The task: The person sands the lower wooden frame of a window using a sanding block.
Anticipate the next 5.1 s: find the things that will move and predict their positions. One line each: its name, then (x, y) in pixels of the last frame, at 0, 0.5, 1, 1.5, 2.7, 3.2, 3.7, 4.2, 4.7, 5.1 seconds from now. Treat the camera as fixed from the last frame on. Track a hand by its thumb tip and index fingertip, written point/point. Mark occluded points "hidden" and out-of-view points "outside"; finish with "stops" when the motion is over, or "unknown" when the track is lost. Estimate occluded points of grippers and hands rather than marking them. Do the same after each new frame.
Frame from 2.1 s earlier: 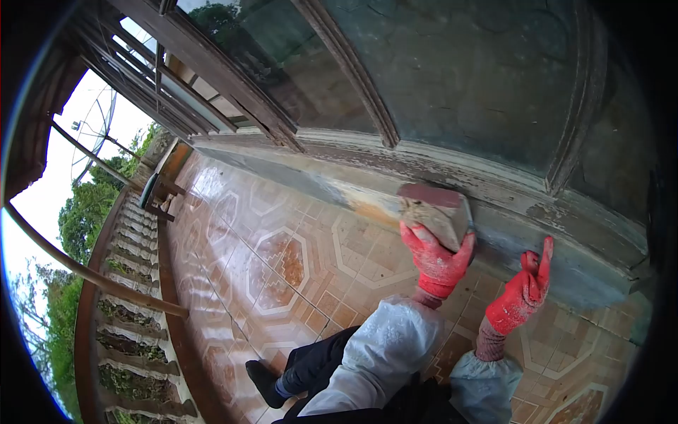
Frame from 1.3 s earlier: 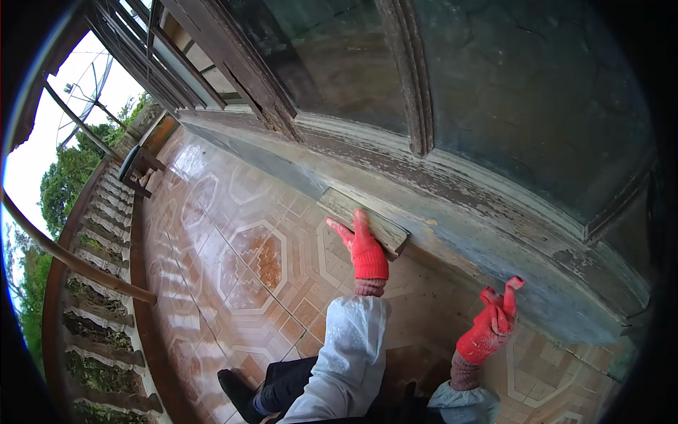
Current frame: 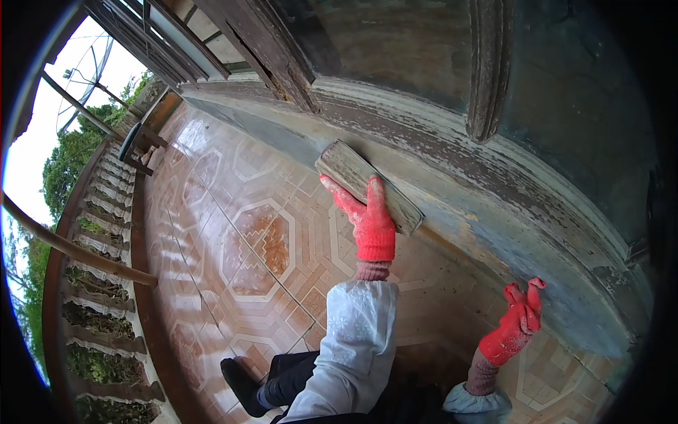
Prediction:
wooden sanding block: (370, 188) (367, 193) (359, 183) (362, 188) (367, 195) (406, 190) (425, 207) (412, 206) (409, 218) (405, 208)
left hand: (372, 181)/(319, 180) (364, 183)/(325, 183) (359, 176)/(314, 175) (352, 181)/(324, 185) (371, 191)/(324, 186) (432, 213)/(368, 188) (452, 229)/(391, 204) (446, 217)/(360, 195) (427, 218)/(360, 207) (422, 212)/(354, 196)
right hand: (518, 305)/(514, 287) (553, 320)/(572, 299) (543, 303)/(548, 300) (539, 304)/(544, 303) (537, 304)/(547, 298) (537, 310)/(560, 291) (533, 308)/(558, 285) (550, 307)/(582, 271) (552, 308)/(582, 270) (547, 310)/(577, 273)

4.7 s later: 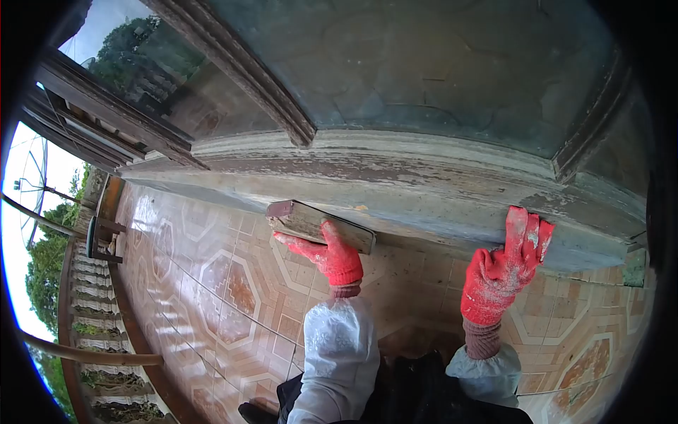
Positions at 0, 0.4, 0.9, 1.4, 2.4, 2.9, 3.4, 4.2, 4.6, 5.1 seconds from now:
wooden sanding block: (320, 227) (309, 220) (298, 213) (311, 220) (394, 236) (399, 231) (420, 225) (445, 240) (490, 256) (566, 280)
left hand: (333, 221)/(275, 234) (324, 219)/(264, 227) (325, 217)/(256, 224) (339, 218)/(266, 228) (426, 243)/(364, 225) (441, 243)/(368, 237) (415, 292)/(394, 245) (347, 307)/(324, 279) (341, 299)/(320, 271) (326, 303)/(305, 279)
right hand: (502, 256)/(516, 206) (497, 259)/(511, 212) (496, 258)/(512, 212) (500, 251)/(516, 205) (493, 255)/(515, 205) (486, 257)/(515, 220) (382, 246)/(459, 228) (452, 261)/(483, 247) (477, 257)/(491, 236) (531, 281)/(549, 264)

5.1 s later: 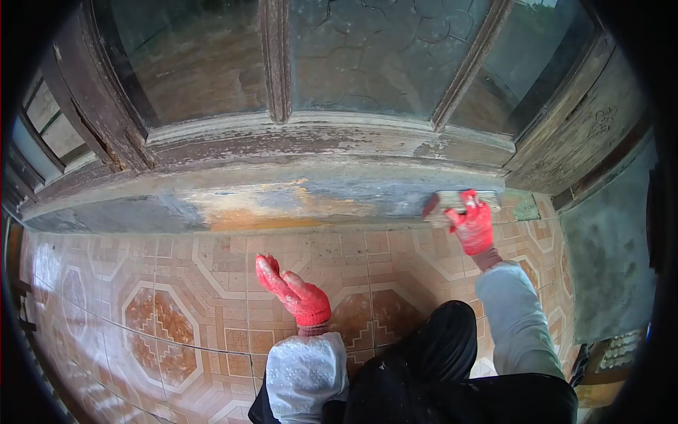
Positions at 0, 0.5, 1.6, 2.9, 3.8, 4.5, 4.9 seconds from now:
wooden sanding block: (462, 206) (372, 212) (355, 210) (488, 205) (493, 204) (492, 199) (492, 197)
left hand: (285, 274)/(258, 260) (285, 271)/(260, 257) (307, 264)/(281, 245) (366, 192)/(378, 168) (341, 194)/(362, 190) (339, 192)/(365, 186) (338, 191)/(368, 182)
right hand: (436, 217)/(445, 200) (368, 223)/(355, 210) (351, 222)/(360, 198) (493, 202)/(517, 214) (492, 200)/(521, 205) (491, 201)/(511, 209) (494, 199)/(512, 211)

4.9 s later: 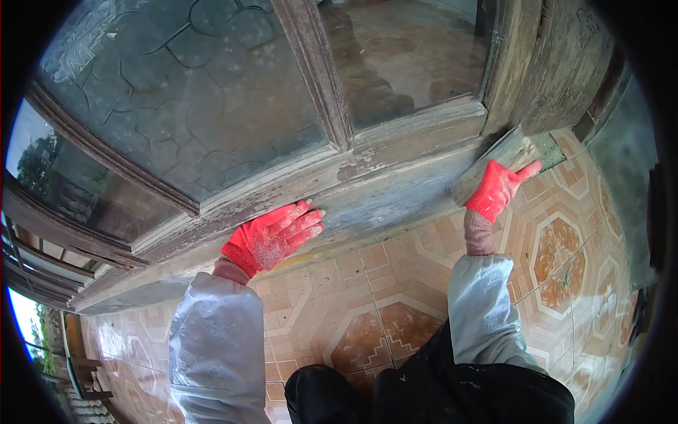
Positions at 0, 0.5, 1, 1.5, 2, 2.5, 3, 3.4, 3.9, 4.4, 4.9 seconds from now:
wooden sanding block: (492, 165) (467, 200) (464, 193) (453, 179) (398, 208) (455, 172) (464, 190) (472, 193) (476, 191) (485, 171) (468, 179)
left hand: (291, 237)/(316, 219) (293, 234)/(315, 217) (293, 234)/(316, 217) (295, 236)/(318, 220) (292, 235)/(315, 218) (292, 235)/(315, 218) (370, 253)/(384, 231) (373, 252)/(384, 229) (395, 280)/(394, 257) (381, 304)/(374, 291) (386, 300)/(373, 287)
right hand: (494, 168)/(521, 173) (472, 180)/(499, 180) (466, 179)/(492, 183) (461, 180)/(489, 181) (386, 209)/(447, 204) (462, 177)/(497, 181) (472, 183)/(492, 189) (479, 179)/(498, 187) (485, 178)/(499, 182) (487, 164)/(506, 166) (469, 173)/(490, 171)

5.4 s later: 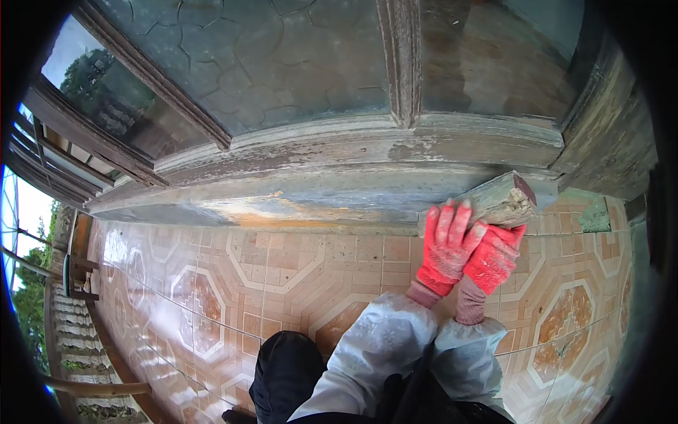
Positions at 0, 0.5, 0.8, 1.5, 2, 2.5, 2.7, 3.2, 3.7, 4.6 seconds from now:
wooden sanding block: (482, 205) (343, 201) (404, 206) (329, 192) (255, 209) (225, 221) (226, 208) (224, 217) (223, 222) (231, 212)
left hand: (466, 229)/(471, 216) (400, 211)/(337, 218) (421, 217)/(380, 210) (366, 207)/(303, 207) (276, 211)/(228, 226) (228, 214)/(209, 229) (237, 209)/(199, 223) (223, 215)/(204, 229) (220, 217)/(204, 231) (246, 210)/(209, 226)
right hand: (487, 231)/(510, 222) (504, 219)/(509, 196) (535, 230)/(544, 209) (499, 203)/(522, 178) (468, 195)/(493, 156) (438, 202)/(445, 161) (434, 193)/(439, 166) (421, 183)/(436, 171) (422, 197)/(433, 180) (426, 199)/(432, 172)

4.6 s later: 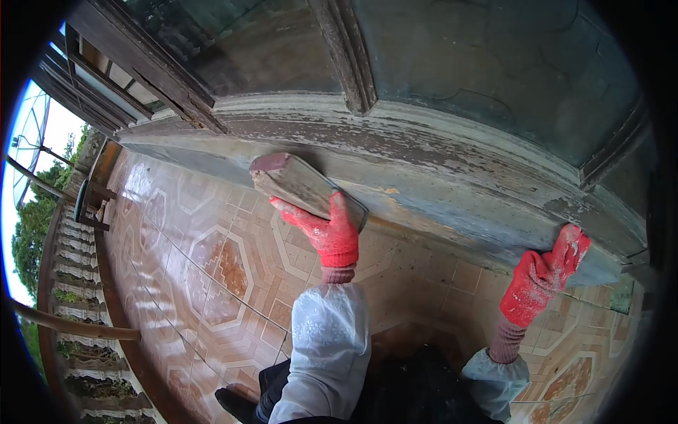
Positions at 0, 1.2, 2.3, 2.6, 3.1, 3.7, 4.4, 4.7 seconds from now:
wooden sanding block: (307, 191) (338, 196) (389, 205) (391, 206) (413, 214) (323, 199) (332, 187) (292, 194)
left hand: (328, 194)/(271, 200) (371, 206)/(302, 207) (415, 226)/(356, 215) (421, 226)/(367, 217) (425, 226)/(386, 229) (352, 203)/(290, 209) (358, 205)/(289, 201) (293, 188)/(260, 198)
right hand: (536, 249)/(554, 227) (534, 261)/(560, 230) (540, 258)/(567, 222) (537, 259)/(565, 223) (538, 257)/(565, 221) (538, 259)/(564, 225) (537, 243)/(552, 241) (537, 239)/(551, 240)

